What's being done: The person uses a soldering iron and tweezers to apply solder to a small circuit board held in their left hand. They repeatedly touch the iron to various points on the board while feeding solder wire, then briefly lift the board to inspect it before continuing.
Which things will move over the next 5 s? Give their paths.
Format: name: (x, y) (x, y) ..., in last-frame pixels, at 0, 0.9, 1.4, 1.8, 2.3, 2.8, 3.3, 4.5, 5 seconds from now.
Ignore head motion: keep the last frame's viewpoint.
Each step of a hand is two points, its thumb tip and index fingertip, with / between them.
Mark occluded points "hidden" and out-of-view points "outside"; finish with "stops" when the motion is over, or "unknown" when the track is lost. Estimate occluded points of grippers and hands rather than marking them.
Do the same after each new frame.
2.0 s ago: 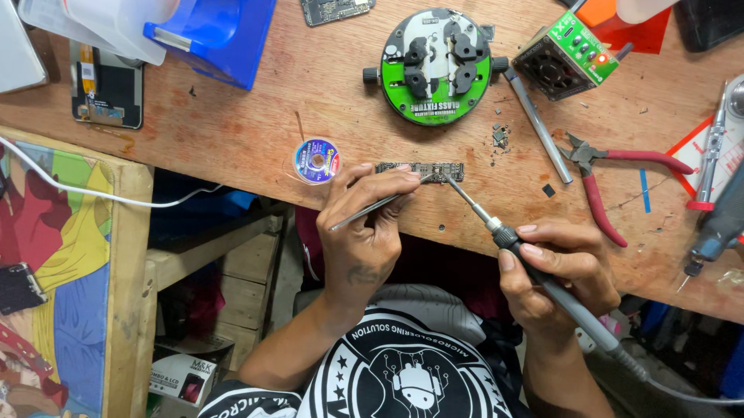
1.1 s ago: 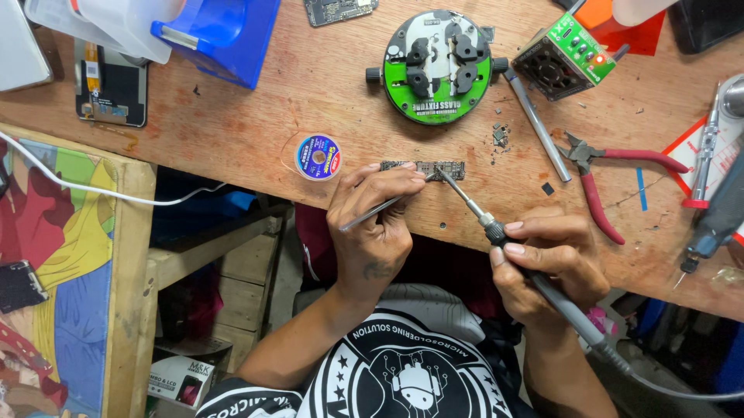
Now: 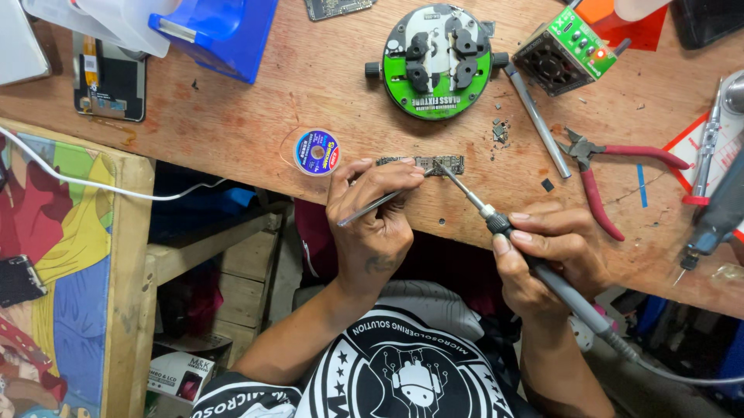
grey soldering iron: (528, 258) (531, 251) (530, 248) (532, 252) (526, 246) (528, 249) (526, 251) (541, 245) (543, 246)
right hand: (502, 234)/(522, 244) (505, 228)/(525, 238) (506, 226)/(526, 234) (505, 227)/(527, 234) (497, 221)/(517, 228) (501, 225)/(523, 233) (500, 221)/(517, 228) (516, 221)/(535, 224) (519, 219)/(539, 227)

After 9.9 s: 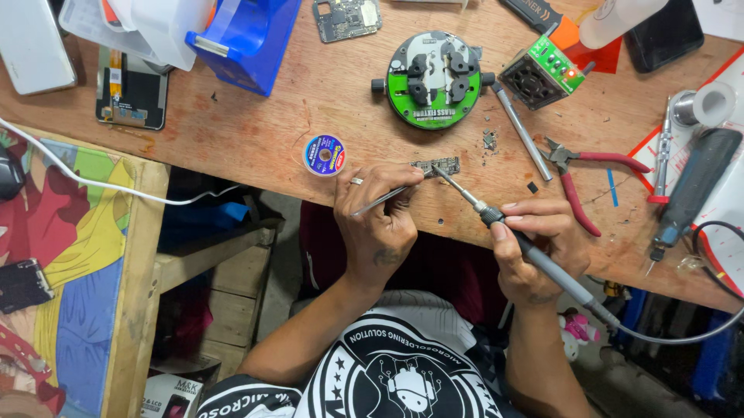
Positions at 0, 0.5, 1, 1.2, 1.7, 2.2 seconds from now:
grey soldering iron: (521, 244) (522, 246) (525, 250) (530, 242) (556, 209) (526, 200)
metal tweezers: (394, 193) (391, 195) (380, 198) (361, 200) (475, 240) (498, 221)
left hand: (408, 182)/(417, 178) (415, 179)/(414, 176) (413, 182)/(406, 175) (394, 186)/(396, 182) (481, 245)/(497, 242) (552, 228)/(536, 246)
right hand: (501, 223)/(517, 221) (501, 224)/(516, 222) (507, 226)/(524, 227) (511, 224)/(536, 222) (571, 253)/(579, 217) (538, 302)/(570, 221)

